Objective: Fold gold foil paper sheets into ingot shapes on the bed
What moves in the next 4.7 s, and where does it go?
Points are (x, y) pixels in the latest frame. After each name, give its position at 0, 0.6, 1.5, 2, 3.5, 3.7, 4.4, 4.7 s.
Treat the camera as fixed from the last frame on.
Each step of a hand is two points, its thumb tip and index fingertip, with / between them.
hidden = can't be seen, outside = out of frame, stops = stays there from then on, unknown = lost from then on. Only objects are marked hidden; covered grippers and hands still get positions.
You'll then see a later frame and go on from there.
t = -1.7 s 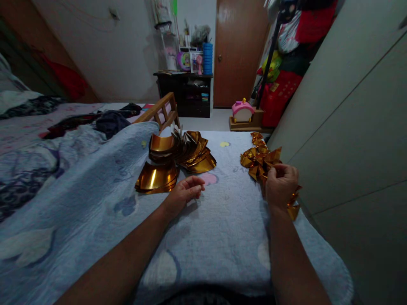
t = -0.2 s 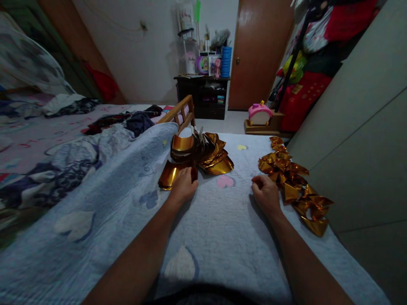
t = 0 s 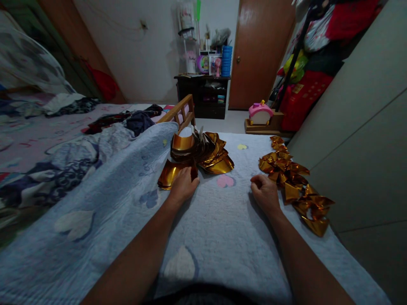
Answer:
gold foil paper sheet: (172, 175) (174, 172) (174, 171) (172, 172) (224, 182) (223, 185) (228, 202) (232, 199)
left hand: (197, 177)/(194, 170) (190, 176)/(193, 178) (194, 176)/(192, 180) (193, 172)/(192, 176) (216, 181)/(211, 181) (214, 179)/(209, 174) (214, 195)/(220, 187) (211, 210)/(228, 204)
right hand: (254, 183)/(252, 183) (254, 183)/(251, 183) (254, 184)/(251, 183) (253, 184)/(251, 183) (238, 201)/(231, 192) (236, 199)/(232, 191) (241, 201)/(235, 198) (242, 196)/(239, 193)

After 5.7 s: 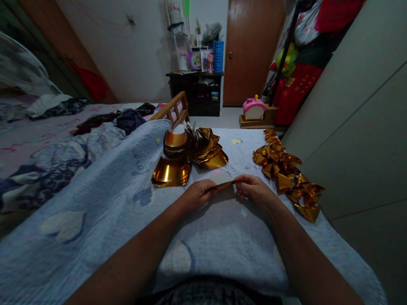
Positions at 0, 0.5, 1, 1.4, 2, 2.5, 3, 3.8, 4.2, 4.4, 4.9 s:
left hand: (216, 192)/(221, 195) (219, 193)/(218, 199) (213, 182)/(215, 183) (212, 188)/(211, 187) (212, 187)/(211, 186) (215, 187)/(213, 188) (216, 187)/(215, 187) (217, 184)/(216, 189) (213, 187)/(211, 179) (214, 189)/(213, 180) (214, 191)/(214, 187)

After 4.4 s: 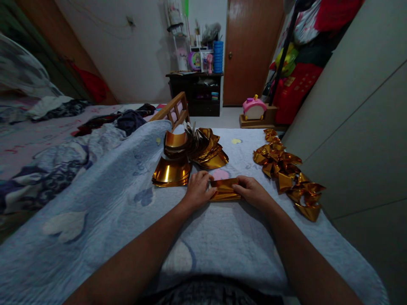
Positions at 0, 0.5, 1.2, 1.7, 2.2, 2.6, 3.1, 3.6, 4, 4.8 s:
left hand: (214, 189)/(213, 180) (215, 191)/(215, 187) (219, 188)/(216, 185) stops
right hand: (233, 187)/(232, 190) (233, 187)/(234, 190) (234, 184)/(233, 182) (233, 184)/(233, 180) (233, 185)/(232, 181) (233, 186)/(233, 184) (233, 186)/(233, 184) stops

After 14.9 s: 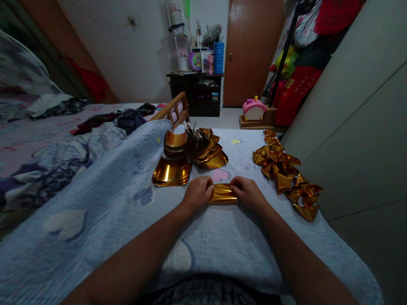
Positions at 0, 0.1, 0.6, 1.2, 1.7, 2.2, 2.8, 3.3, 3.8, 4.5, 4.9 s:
left hand: (212, 186)/(212, 190) (211, 186)/(212, 190) (212, 186)/(216, 181) (219, 195)/(219, 195) (220, 202)/(217, 195) (216, 205)/(219, 195) (217, 208)/(218, 195) (215, 209)/(219, 195) (214, 208)/(220, 196) (217, 211)/(218, 197) (215, 203)/(215, 202)
right hand: (231, 187)/(230, 190) (232, 187)/(229, 190) (232, 187)/(229, 185) (228, 188)/(226, 191) (220, 195)/(225, 190) (214, 198)/(223, 190) (227, 202)/(228, 178) (243, 198)/(236, 176) (225, 205)/(225, 203) (227, 202)/(224, 202) (229, 199)/(226, 203)

